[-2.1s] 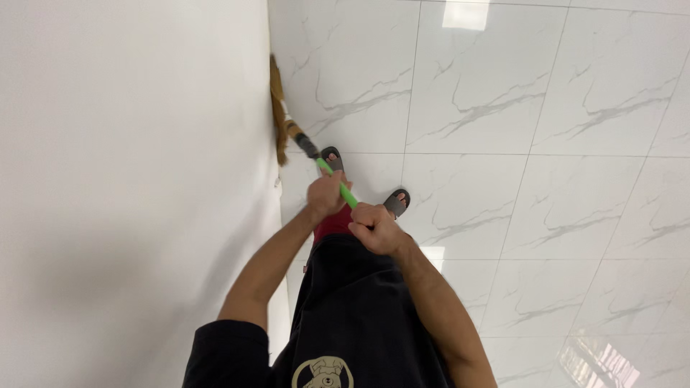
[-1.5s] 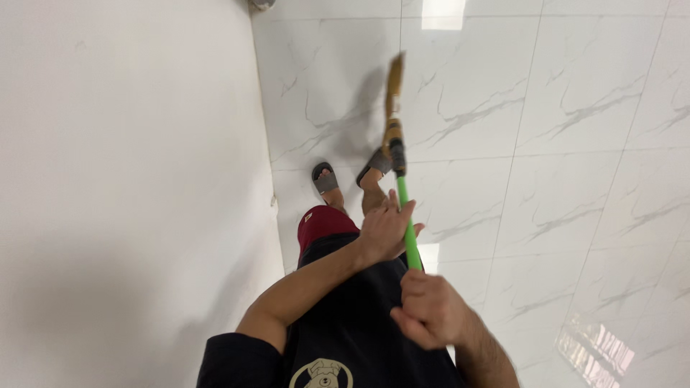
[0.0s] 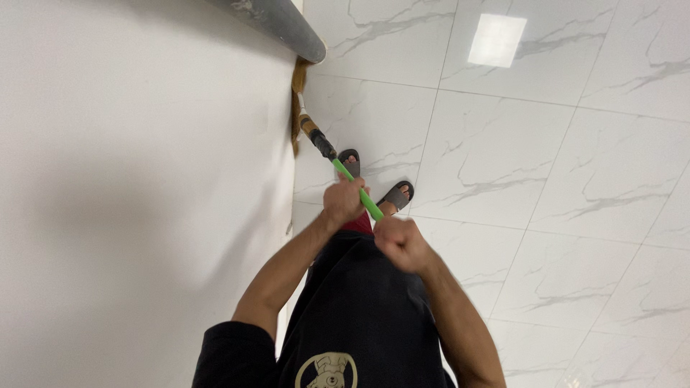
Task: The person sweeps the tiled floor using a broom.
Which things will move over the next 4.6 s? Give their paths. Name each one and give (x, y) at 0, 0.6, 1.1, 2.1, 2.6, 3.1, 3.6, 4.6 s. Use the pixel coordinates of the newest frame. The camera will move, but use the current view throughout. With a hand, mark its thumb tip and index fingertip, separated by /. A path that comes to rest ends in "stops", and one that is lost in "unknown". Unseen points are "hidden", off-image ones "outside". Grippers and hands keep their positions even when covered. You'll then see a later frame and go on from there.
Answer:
broom with green handle: (335, 161) (412, 173) (382, 113) (313, 246) (308, 236) (284, 210) (395, 250) (310, 185)
left hand: (371, 190)/(364, 187) (422, 220)/(412, 218) (398, 155)/(392, 146) (341, 273)/(334, 264) (338, 261)/(331, 258) (308, 242)/(300, 234) (402, 284)/(393, 272) (327, 236)/(321, 224)
right hand: (375, 241)/(389, 249) (397, 289)/(404, 297) (413, 190)/(416, 197) (318, 355)/(335, 363) (300, 317)/(303, 323) (284, 308)/(288, 317) (377, 332)/(373, 335) (292, 290)/(296, 300)

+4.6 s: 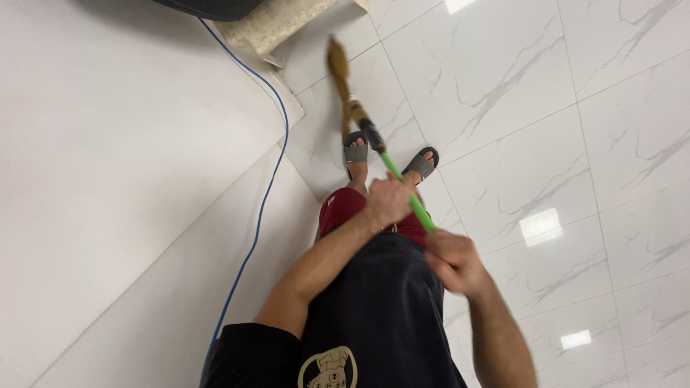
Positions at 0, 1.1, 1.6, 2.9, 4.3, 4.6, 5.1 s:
broom with green handle: (383, 154) (562, 181) (396, 117) outside outside outside outside
left hand: (420, 200)/(406, 193) (539, 228)/(531, 217) (405, 167)/(398, 161) (456, 18)/(445, 10) outside outside outside
right hand: (430, 256)/(439, 263) (547, 271)/(551, 283) (456, 226)/(479, 236) (509, 37)/(505, 64) outside outside outside

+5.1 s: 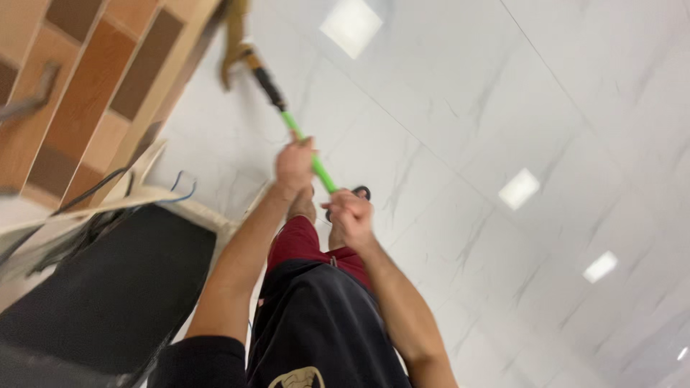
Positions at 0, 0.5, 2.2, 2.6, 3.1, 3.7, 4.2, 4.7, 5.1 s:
broom with green handle: (285, 112) (446, 230) (218, 136) (45, 98) outside outside outside outside outside
left hand: (317, 153)/(311, 149) (448, 266)/(448, 254) (338, 154)/(321, 169) (152, 43)/(163, 60) outside outside outside outside outside
right hand: (335, 206)/(336, 218) (473, 316)/(470, 328) (385, 220)/(406, 221) (103, 20)/(128, 44) outside outside outside outside unknown

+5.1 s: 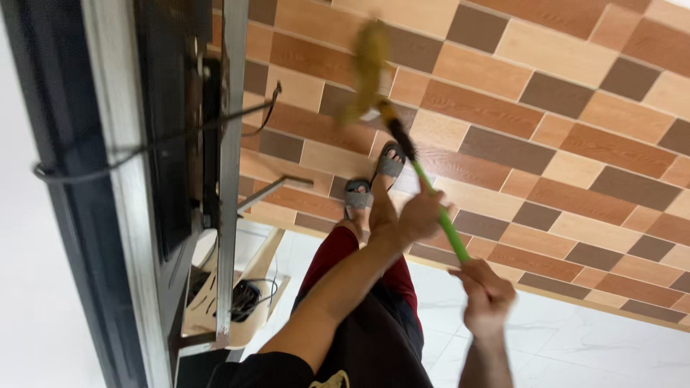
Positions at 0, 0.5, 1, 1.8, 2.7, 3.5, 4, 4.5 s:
broom with green handle: (415, 163) (338, 104) (420, 101) outside outside outside outside (526, 13)
left hand: (444, 207)/(434, 202) (379, 155)/(371, 145) (440, 158)/(435, 157) outside outside outside outside (519, 105)/(506, 101)
right hand: (463, 275)/(452, 273) (409, 226)/(405, 227) (454, 208)/(450, 207) outside outside outside outside (597, 142)/(564, 159)

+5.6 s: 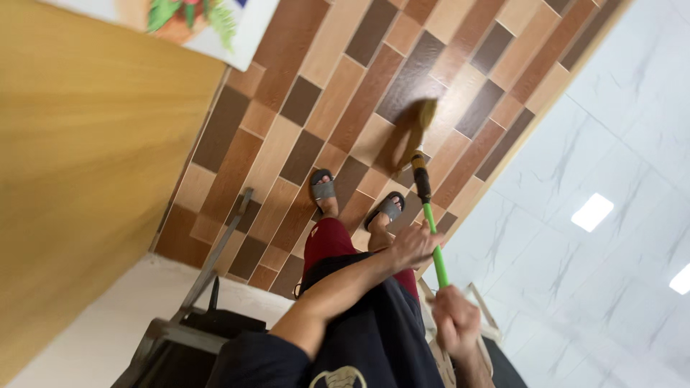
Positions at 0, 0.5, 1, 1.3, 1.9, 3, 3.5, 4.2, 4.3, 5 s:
broom with green handle: (426, 204) (385, 185) (540, 264) (533, 265) (477, 235) (353, 121) (464, 153) (442, 133) (474, 153) (638, 214)
left hand: (442, 246)/(432, 243) (407, 214)/(391, 197) (533, 304)/(516, 292) (540, 318)/(517, 301) (492, 273)/(486, 266) (373, 163)/(363, 157) (471, 211)/(458, 205) (448, 175)/(436, 174) (481, 198)/(469, 196) (594, 265)/(579, 259)
right hand: (438, 310)/(439, 315) (434, 264)/(434, 269) (559, 343)/(554, 343) outside (525, 314)/(519, 315) (394, 191)/(399, 199) (481, 241)/(478, 243) (467, 199)/(465, 216) (502, 222)/(499, 241) (666, 316)/(671, 331)

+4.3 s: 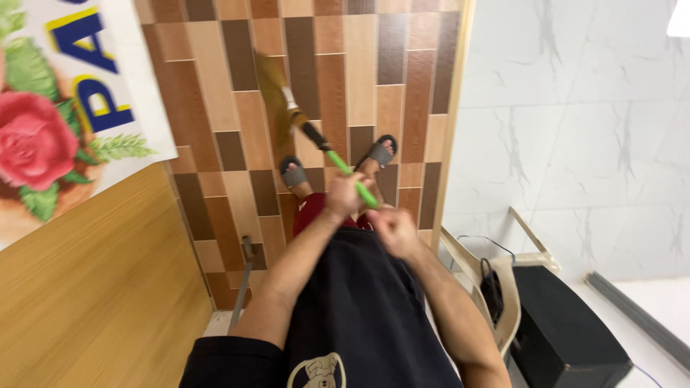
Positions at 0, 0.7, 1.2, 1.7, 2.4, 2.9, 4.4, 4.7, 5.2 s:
broom with green handle: (329, 152) (495, 146) (181, 125) (267, 112) (170, 107) (159, 103) (149, 54) (194, 52) (235, 18)
left hand: (373, 182)/(365, 183) (496, 210)/(481, 209) (246, 163)/(228, 147) (314, 154)/(304, 141) (193, 154)/(197, 140) (215, 125)/(208, 118) (222, 91)/(222, 95) (263, 95)/(264, 94) (299, 103)/(288, 108)
right hand: (374, 214)/(383, 231) (488, 296)/(506, 307) (217, 231)/(244, 229) (251, 200)/(265, 211) (173, 274)/(175, 241) (182, 173)/(190, 172) (186, 127)/(215, 132) (232, 115)/(241, 125) (210, 176)/(234, 188)

